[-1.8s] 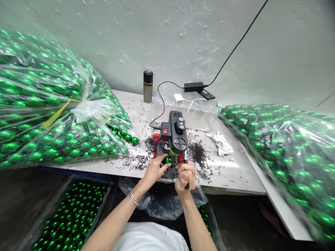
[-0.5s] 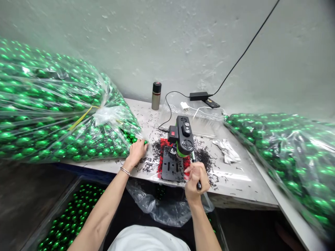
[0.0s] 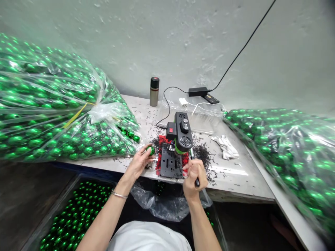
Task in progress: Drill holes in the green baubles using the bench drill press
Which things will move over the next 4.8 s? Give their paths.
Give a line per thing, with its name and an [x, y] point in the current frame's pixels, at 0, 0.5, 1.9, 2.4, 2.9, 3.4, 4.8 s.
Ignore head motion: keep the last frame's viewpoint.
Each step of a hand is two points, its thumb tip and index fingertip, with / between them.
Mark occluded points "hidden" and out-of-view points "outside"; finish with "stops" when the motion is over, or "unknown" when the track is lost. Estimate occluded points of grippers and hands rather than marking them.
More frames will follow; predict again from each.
drill press feed lever: [196, 176] [196, 177] [188, 178] [198, 176] [196, 177] [196, 177] [191, 179]
shiny green bauble: [151, 150] [168, 158] [173, 161] [171, 180] hidden hidden hidden
shiny green bauble: [137, 139] [137, 139] [137, 139] [137, 139] [140, 137] [164, 156] [174, 160]
left hand: [152, 148]/[152, 144] [170, 161]/[168, 155] [174, 164]/[173, 157] [169, 176]/[165, 159] [144, 139]/[142, 135] [165, 156]/[162, 153] [175, 163]/[174, 156]
right hand: [193, 166]/[187, 176] [193, 167]/[187, 176] [187, 174]/[181, 178] [197, 164]/[189, 172] [194, 166]/[188, 177] [193, 166]/[187, 177] [189, 173]/[183, 178]

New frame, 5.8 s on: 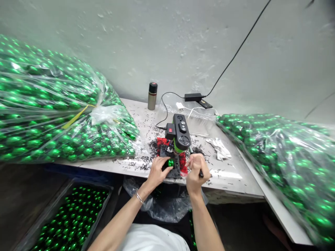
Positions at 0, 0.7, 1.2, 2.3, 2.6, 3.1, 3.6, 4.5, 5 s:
drill press feed lever: [199, 169] [195, 173] [194, 174] [189, 177] [189, 178] [185, 177] [196, 170] [195, 173] [199, 170]
shiny green bauble: hidden hidden [152, 152] [171, 161] [171, 162] [172, 162] [167, 175] hidden hidden
shiny green bauble: hidden hidden hidden [139, 151] [139, 151] [139, 151] [139, 151] [139, 141] [163, 157]
left hand: [172, 168]/[172, 160] [135, 137]/[135, 135] [154, 152]/[153, 148] [173, 165]/[172, 159] [173, 165]/[172, 159] [174, 164]/[173, 158] [159, 163]/[159, 152] [142, 137]/[140, 135] [166, 157]/[162, 154]
right hand: [195, 160]/[188, 167] [193, 164]/[186, 171] [191, 165]/[185, 174] [187, 171]/[182, 177] [188, 173]/[181, 178] [185, 172]/[180, 176] [195, 160]/[187, 168] [193, 164]/[186, 172] [195, 159]/[188, 169]

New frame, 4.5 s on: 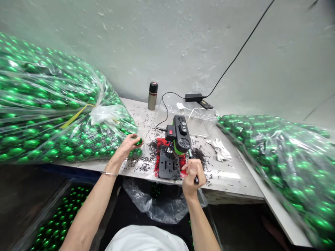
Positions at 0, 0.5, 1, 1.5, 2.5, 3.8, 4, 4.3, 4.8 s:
drill press feed lever: [195, 174] [199, 171] [197, 173] [190, 179] [198, 172] [196, 174] stops
shiny green bauble: [139, 142] [163, 157] [170, 162] [171, 163] [164, 186] hidden hidden hidden hidden
shiny green bauble: hidden hidden hidden hidden hidden [149, 153] [159, 158] [166, 159] [171, 162]
left hand: [142, 137]/[140, 135] [166, 158]/[162, 154] [173, 165]/[171, 158] [173, 166]/[171, 159] [166, 187]/[166, 172] [154, 153]/[152, 149] [165, 159]/[162, 154] [169, 162]/[167, 156] [171, 165]/[172, 158]
right hand: [193, 165]/[186, 173] [196, 160]/[189, 170] [194, 163]/[187, 171] [188, 173]/[182, 178] [196, 160]/[188, 169] [193, 165]/[187, 173] [193, 164]/[187, 173] stops

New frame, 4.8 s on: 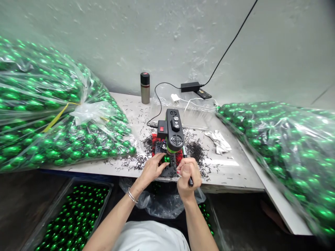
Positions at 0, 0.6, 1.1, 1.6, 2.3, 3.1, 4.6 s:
drill press feed lever: [189, 176] [184, 178] [180, 177] [192, 171] [190, 173] [191, 173] [193, 173]
shiny green bauble: [166, 159] [167, 159] [167, 159] [164, 178] hidden hidden hidden
left hand: [167, 162]/[167, 154] [166, 162]/[168, 155] [167, 161]/[168, 154] [161, 176]/[161, 163] [138, 128]/[136, 125] [166, 158]/[164, 152] [166, 161]/[166, 154]
right hand: [185, 166]/[180, 175] [182, 174]/[176, 176] [179, 172]/[174, 176] [189, 159]/[182, 167] [186, 163]/[180, 172] [188, 160]/[180, 168] [188, 161]/[182, 172]

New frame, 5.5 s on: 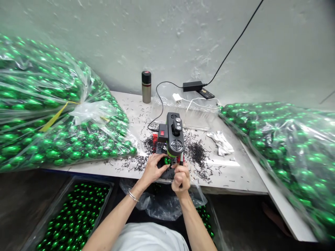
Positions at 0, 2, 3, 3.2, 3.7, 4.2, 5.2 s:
drill press feed lever: [181, 179] [189, 181] [198, 176] [198, 176] [190, 182] [185, 181] [191, 180]
shiny green bauble: hidden hidden [159, 154] [165, 159] [168, 161] [169, 161] hidden
right hand: [181, 177]/[175, 179] [186, 170]/[180, 180] [194, 161]/[185, 171] [194, 161]/[186, 173] [186, 172]/[180, 181] [184, 178]/[177, 181] [190, 168]/[182, 176]

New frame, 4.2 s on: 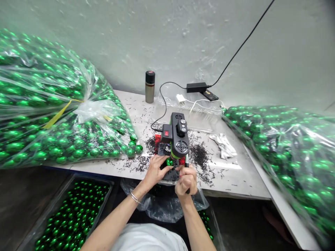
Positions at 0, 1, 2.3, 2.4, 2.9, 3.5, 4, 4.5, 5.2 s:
drill press feed lever: [187, 183] [194, 182] [193, 184] [192, 183] [188, 183] [200, 179] [194, 182] stops
shiny green bauble: hidden [134, 137] [169, 162] [169, 162] [170, 163] [168, 167] hidden hidden hidden
shiny green bauble: [139, 149] [139, 149] [139, 149] [139, 149] [139, 149] [139, 149] [138, 146] [144, 148] [168, 161]
left hand: [172, 165]/[171, 158] [138, 138]/[137, 137] [170, 165]/[169, 157] [171, 165]/[170, 157] [171, 165]/[170, 158] [170, 173]/[169, 162] [142, 147]/[143, 147] [144, 147]/[146, 141] [169, 163]/[170, 157]
right hand: [187, 180]/[179, 183] [193, 170]/[185, 179] [190, 173]/[183, 181] [190, 173]/[183, 182] [188, 180]/[179, 182] [194, 168]/[187, 178] [191, 171]/[183, 180] stops

